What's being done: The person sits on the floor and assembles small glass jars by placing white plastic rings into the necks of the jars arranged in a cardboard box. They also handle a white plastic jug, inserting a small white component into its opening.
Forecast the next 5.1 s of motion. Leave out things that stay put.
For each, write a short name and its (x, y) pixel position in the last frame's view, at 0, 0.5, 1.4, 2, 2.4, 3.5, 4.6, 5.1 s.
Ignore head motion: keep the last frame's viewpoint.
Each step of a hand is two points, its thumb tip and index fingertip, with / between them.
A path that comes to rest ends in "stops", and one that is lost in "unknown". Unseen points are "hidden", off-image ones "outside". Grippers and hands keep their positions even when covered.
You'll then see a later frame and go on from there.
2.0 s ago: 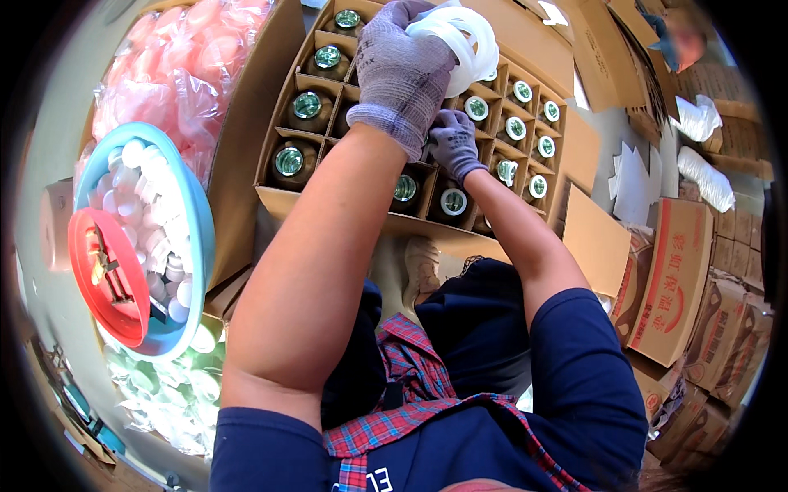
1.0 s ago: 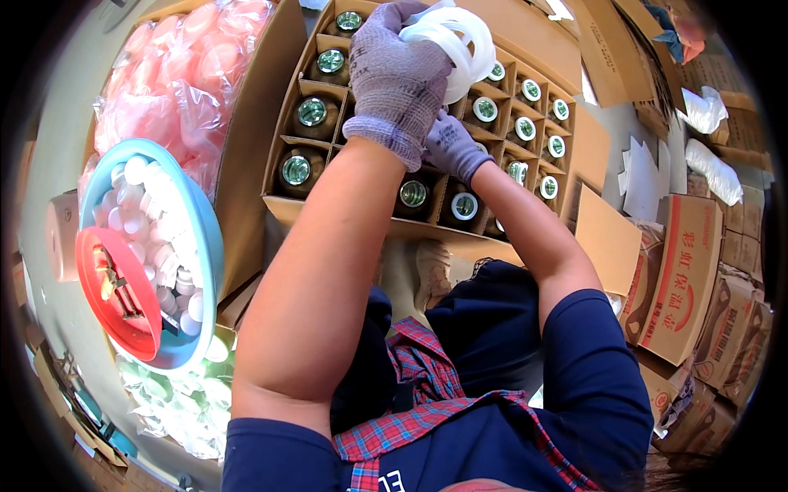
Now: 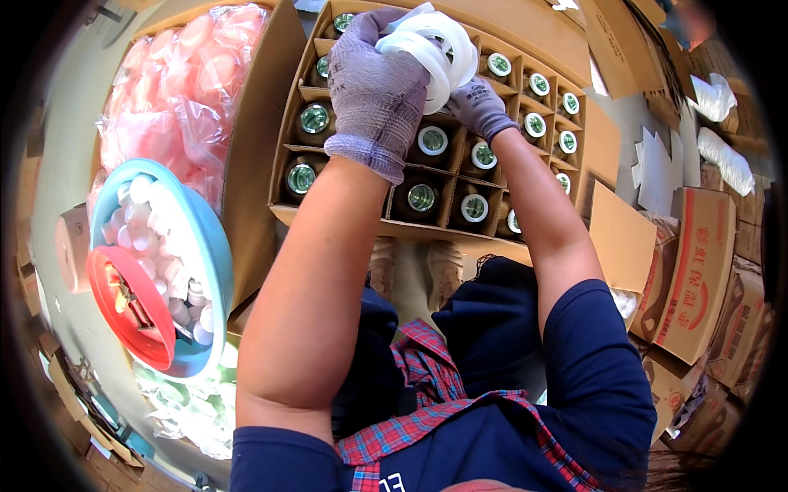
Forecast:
bunch of white plastic rings: (433, 55) (454, 61) (596, 168) (588, 123) (542, 93) (425, 32) (375, 159) (416, 129)
white plastic ring: hidden hidden (456, 72) (456, 51) (453, 45) stops
white plastic ring: (526, 177) (526, 177) (526, 177) (526, 177) (526, 177) (526, 177) (537, 173) (534, 155)
left hand: (420, 33)/(409, 18) (437, 31)/(429, 21) (598, 158)/(584, 113) (591, 113)/(563, 76) (517, 65)/(528, 51) (420, 47)/(408, 18) (361, 129)/(375, 93) (443, 114)/(421, 57)
right hand: (454, 102)/(446, 93) (443, 95)/(437, 80) (460, 62)/(456, 58) (462, 47)/(462, 37) (461, 43)/(461, 25) (430, 186)/(430, 176) (523, 169)/(535, 164) (525, 167)/(529, 164)

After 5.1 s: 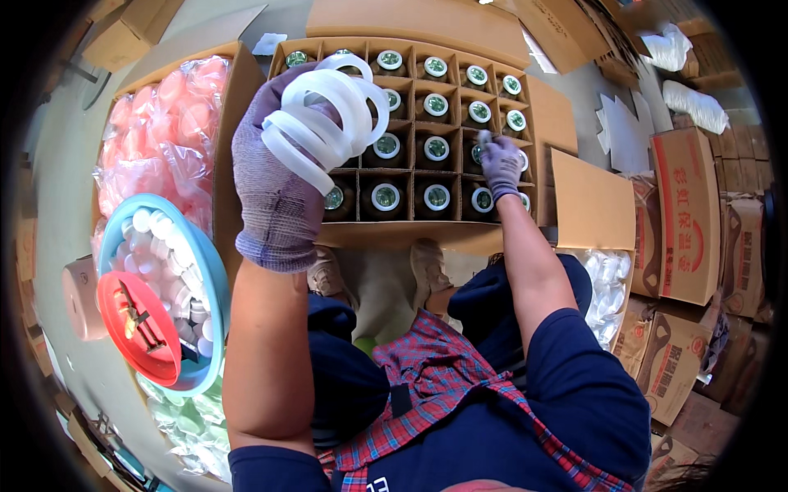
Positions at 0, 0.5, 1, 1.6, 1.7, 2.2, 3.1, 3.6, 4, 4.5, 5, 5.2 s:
bunch of white plastic rings: (326, 118) (316, 113) (333, 107) (332, 125) (330, 129) (234, 103) (263, 97) (247, 94) (237, 95) hidden hidden hidden
white plastic ring: (485, 140) (481, 152) (479, 154) (468, 156) (466, 156) (451, 160) stops
white plastic ring: hidden hidden hidden hidden hidden (334, 171) (326, 199) stops
white plastic ring: hidden hidden hidden hidden hidden hidden hidden (294, 123) (317, 146) (316, 153) (309, 153) (306, 153)
left hand: (337, 101)/(322, 71) (304, 104)/(306, 68) (329, 94)/(329, 64) (337, 131)/(345, 95) (328, 120)/(338, 94) (245, 125)/(229, 104) (272, 123)/(265, 90) (260, 118)/(253, 88) (249, 120)/(233, 93) unknown
right hand: (481, 155)/(485, 150) (487, 163)/(485, 154) (476, 164)/(475, 142) (389, 121)/(368, 108) (376, 118)/(365, 105) (337, 163)/(338, 155) (333, 170)/(331, 153) (347, 111)/(345, 106) (348, 148)/(347, 145) (340, 157)/(328, 140) (337, 149)/(329, 138) (342, 123)/(343, 106)

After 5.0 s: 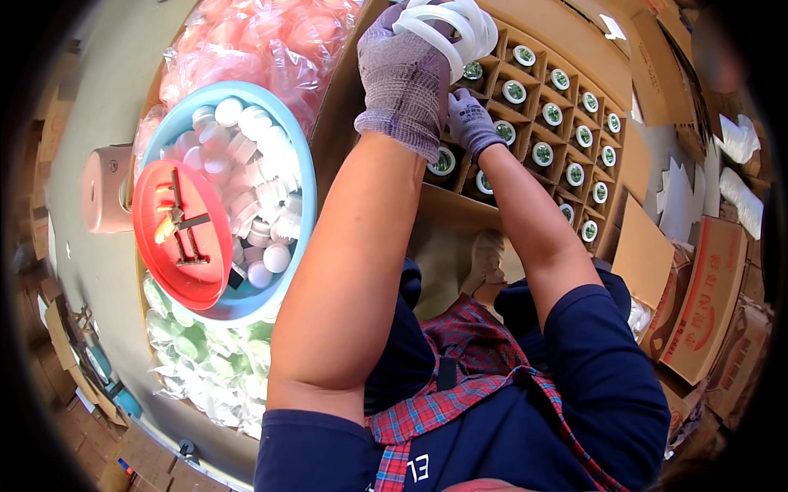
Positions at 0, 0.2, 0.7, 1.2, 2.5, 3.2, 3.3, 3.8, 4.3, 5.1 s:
bunch of white plastic rings: hidden hidden (461, 60) (371, 14) (368, 22) (439, 33) (440, 43) (470, 76) (580, 134) (600, 141)
white plastic ring: hidden hidden (496, 65) hidden (392, 148) (388, 145) stops
white plastic ring: hidden hidden hidden hidden hidden hidden hidden (506, 67) (397, 94) (409, 95)
right hand: (448, 116)/(444, 102) (473, 95)/(476, 79) (521, 68)/(496, 55) (385, 128)/(387, 127) (399, 145)/(388, 130) (382, 136)/(375, 123) (381, 132)/(378, 116) (513, 86)/(484, 75) (405, 100)/(408, 92) (419, 100)/(402, 87)

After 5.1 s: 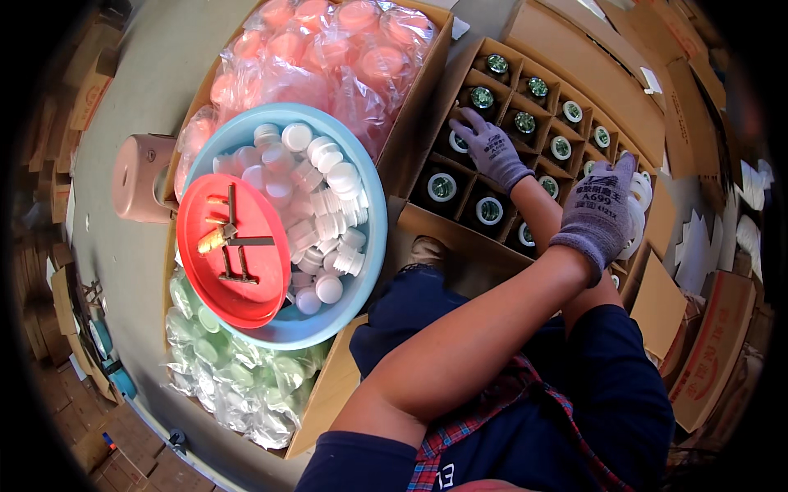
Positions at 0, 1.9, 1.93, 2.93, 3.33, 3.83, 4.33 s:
bunch of white plastic rings: (634, 212) (592, 157) (609, 175) (619, 176) (590, 154) (627, 186) (631, 191)
white plastic ring: hidden (575, 116) (561, 128) (466, 98) (474, 94) stops
white plastic ring: hidden hidden hidden hidden (580, 115) (512, 119) (516, 121)
left hand: (627, 199)/(622, 157) (605, 149)/(602, 138) (610, 156)/(610, 147) (603, 163)/(603, 146) (574, 146)/(572, 126) (616, 181)/(608, 158) (618, 184)/(612, 157)
right hand: (468, 146)/(453, 132) (576, 128)/(570, 125) (566, 127)/(562, 126) (469, 112)/(457, 91) (575, 113)/(559, 105) (520, 116)/(523, 115) (527, 124)/(523, 113)

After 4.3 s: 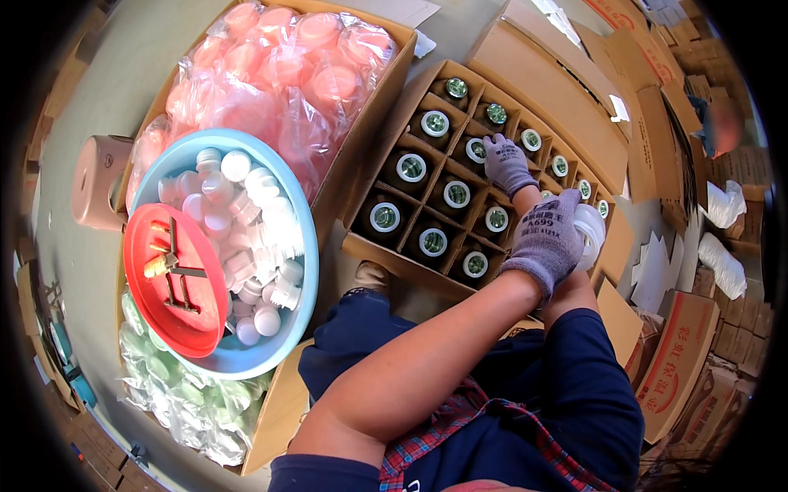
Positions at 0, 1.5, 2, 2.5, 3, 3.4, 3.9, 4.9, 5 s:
bunch of white plastic rings: (589, 236) (582, 215) (574, 202) (576, 196) (539, 174) (554, 179) (555, 167) (634, 298) (663, 398)
white plastic ring: hidden (519, 147) (491, 113) (496, 115) stops
white plastic ring: hidden hidden hidden hidden (548, 144) (454, 98) (454, 90) (451, 82) (451, 82)
left hand: (576, 228)/(573, 200) (580, 209)/(574, 179) (564, 199)/(560, 163) (566, 194)/(561, 160) (536, 166)/(525, 126) (548, 169)/(537, 153) (546, 152)/(537, 141) (619, 312)/(627, 286) (611, 306)/(616, 281)
right hand: (488, 154)/(485, 141) (527, 138)/(529, 137) (500, 105)/(503, 104) (499, 117)/(501, 107) (568, 146)/(550, 143) (462, 88)/(459, 86) (462, 83)/(468, 77) (644, 308)/(633, 292) (659, 413)/(659, 402)

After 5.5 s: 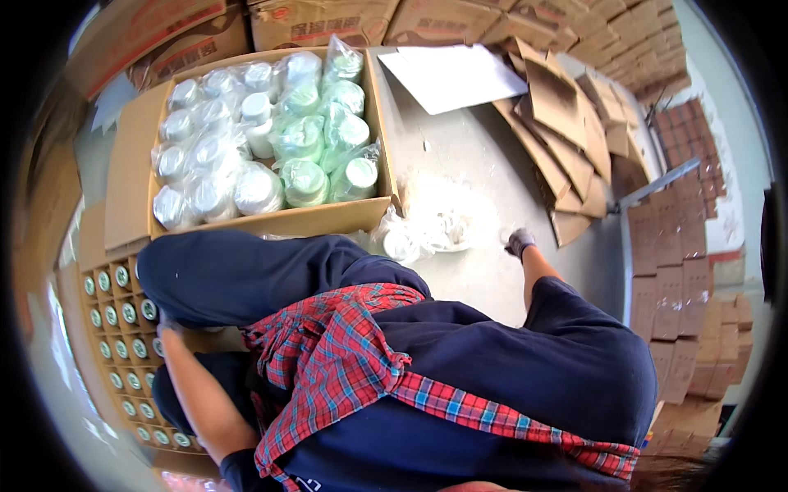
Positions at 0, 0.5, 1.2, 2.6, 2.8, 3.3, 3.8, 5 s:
white plastic jug: (257, 123) (257, 123) (257, 123) (267, 125) (243, 94) (167, 415) (189, 414) (186, 439)
left hand: (168, 297)/(165, 291) (181, 323)/(178, 315) (226, 366)/(219, 361) (201, 381)/(192, 378) (179, 395)/(163, 390) (185, 468)/(184, 469) (168, 464)/(162, 440) outside
right hand: (510, 238)/(514, 235) (457, 183)/(456, 184) (228, 227)/(224, 210) (270, 117)/(265, 105) (263, 79)/(263, 61) (185, 342)/(135, 338) (174, 222)/(170, 199) (138, 388)/(135, 387)

